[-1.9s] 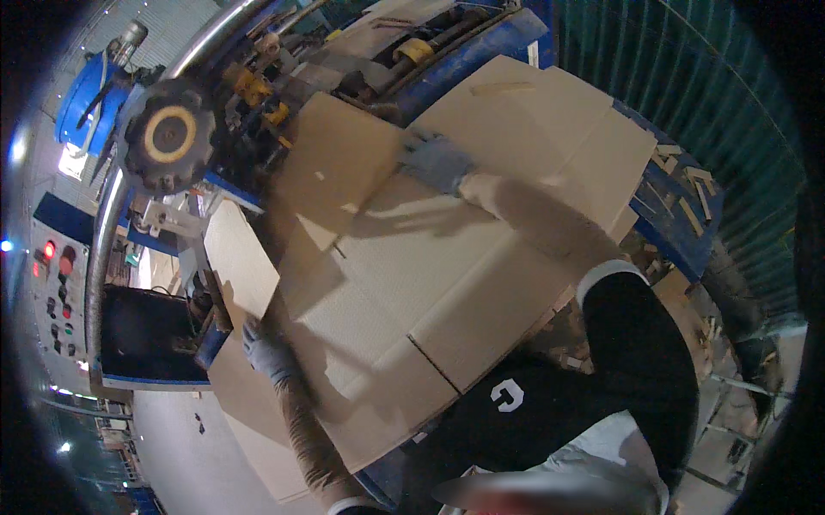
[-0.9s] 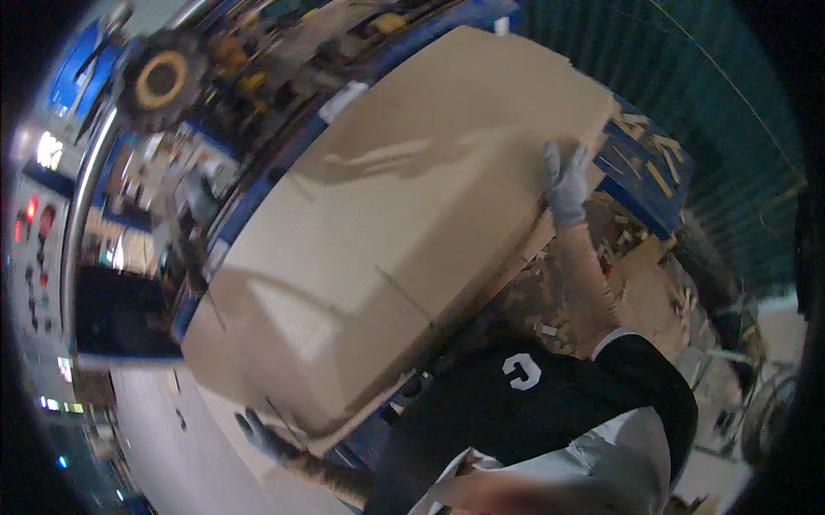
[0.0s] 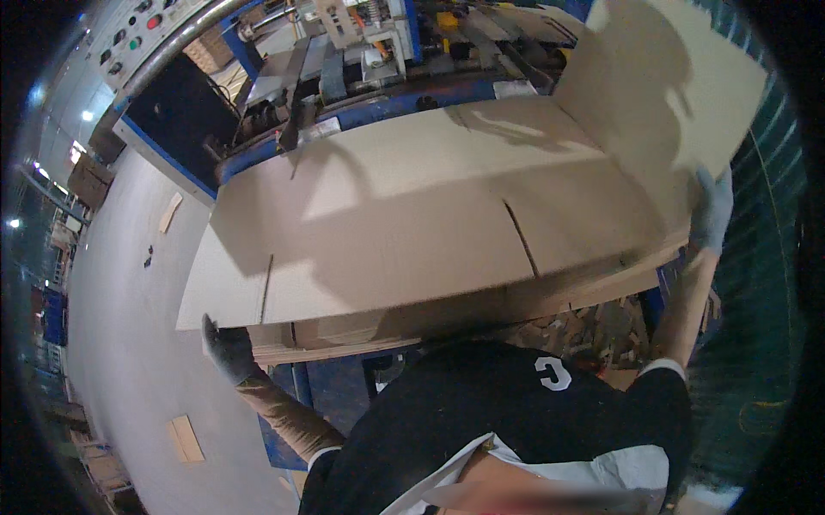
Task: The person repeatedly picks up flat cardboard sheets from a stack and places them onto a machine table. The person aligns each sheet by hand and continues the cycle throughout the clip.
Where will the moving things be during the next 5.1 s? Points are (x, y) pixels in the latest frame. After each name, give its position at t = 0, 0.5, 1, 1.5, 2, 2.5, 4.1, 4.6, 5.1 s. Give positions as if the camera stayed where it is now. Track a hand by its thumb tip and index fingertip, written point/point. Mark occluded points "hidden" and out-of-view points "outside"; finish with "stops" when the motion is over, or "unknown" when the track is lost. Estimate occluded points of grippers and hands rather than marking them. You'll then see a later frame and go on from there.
brown slotted cardboard sheet: (458, 200) (451, 209) (433, 152) (424, 71) hidden hidden hidden hidden hidden
brown slotted cardboard sheet: hidden (254, 256) (254, 256) (254, 256) (478, 196) (471, 199) (451, 219) (453, 202) (423, 123)
left hand: (212, 322)/(213, 311) (355, 311)/(373, 281) (346, 236)/(348, 199) (314, 216)/(282, 199) (221, 321)/(210, 340) (213, 328)/(202, 347) (241, 317)/(227, 300) (347, 304)/(364, 273) (340, 189)/(331, 157)
right hand: (700, 169)/(705, 152) (569, 285)/(558, 273) (542, 215)/(540, 176) (567, 176)/(572, 159) (649, 227)/(662, 222) (693, 181)/(700, 177) (574, 292)/(557, 280) (551, 282)/(541, 255) (502, 176)/(499, 146)

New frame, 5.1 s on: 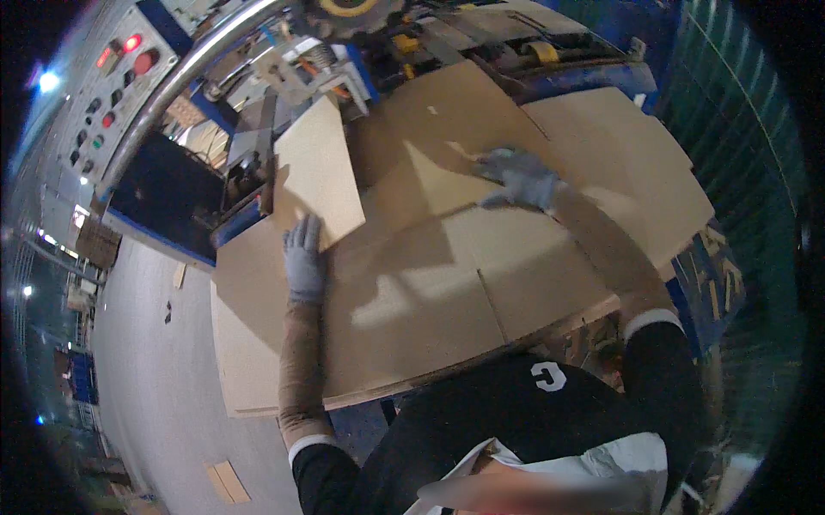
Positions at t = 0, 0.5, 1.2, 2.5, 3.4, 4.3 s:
brown slotted cardboard sheet: (400, 161) (384, 85) hidden hidden hidden hidden
brown slotted cardboard sheet: (445, 270) (454, 241) (426, 258) (405, 196) hidden hidden
brown slotted cardboard sheet: hidden hidden hidden (447, 304) (423, 255) (436, 279)
left hand: (328, 246)/(311, 217) (247, 365)/(231, 386) (192, 410)/(178, 396) (347, 291)/(336, 258) (258, 381)/(248, 398) (288, 388)/(276, 367)
right hand: (488, 205)/(481, 171) (659, 219)/(679, 213) (688, 204)/(690, 196) (521, 249)/(509, 209) (662, 227)/(673, 221) (615, 312)/(617, 291)

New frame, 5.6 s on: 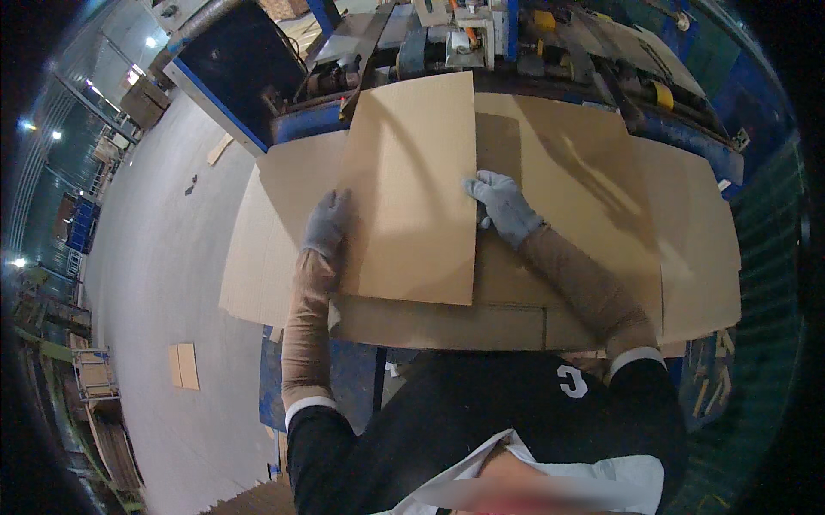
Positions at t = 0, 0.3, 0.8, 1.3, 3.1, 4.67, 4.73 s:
brown slotted cardboard sheet: (496, 206) (502, 202) (503, 201) (499, 181) hidden hidden hidden
brown slotted cardboard sheet: (490, 327) (490, 327) (490, 327) (490, 327) (497, 243) (508, 108) (508, 102)
left hand: (345, 192)/(334, 193) (353, 183)/(343, 197) (410, 291)/(389, 238) (376, 241)/(377, 210) (188, 241)/(181, 224) (411, 151)/(410, 114) (405, 154)/(390, 118)
right hand: (467, 181)/(464, 194) (460, 187)/(468, 197) (600, 315)/(624, 262) (602, 302)/(616, 256) (712, 294)/(725, 297) (564, 179)/(576, 150) (577, 185)/(591, 159)

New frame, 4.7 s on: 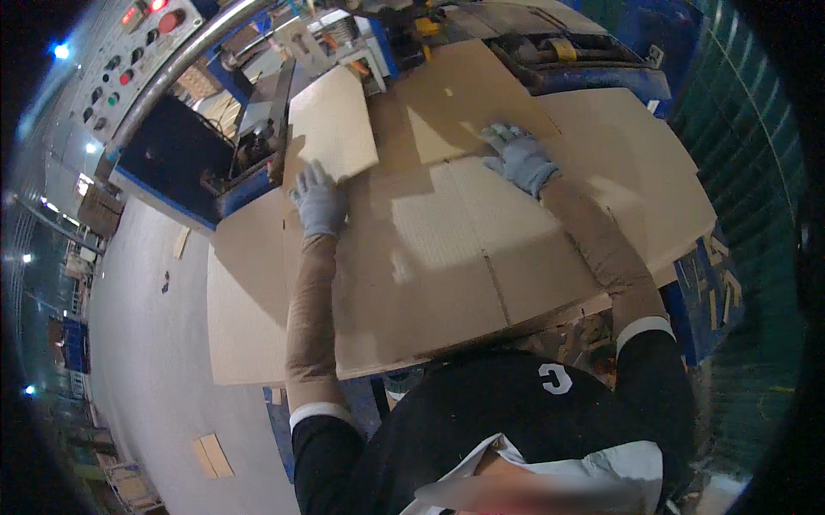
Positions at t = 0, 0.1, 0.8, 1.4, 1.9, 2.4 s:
brown slotted cardboard sheet: (451, 245) (451, 245) (447, 234) (452, 243) (450, 229) (415, 180)
left hand: (341, 191)/(328, 159) (336, 195)/(312, 168) (243, 348)/(230, 356) (245, 356)/(226, 343) (374, 335)/(385, 306) (329, 270)/(322, 235)
right hand: (483, 165)/(487, 134) (499, 165)/(504, 136) (694, 212)/(697, 206) (690, 242)/(697, 226) (557, 301)/(544, 284) (508, 267)/(506, 231)

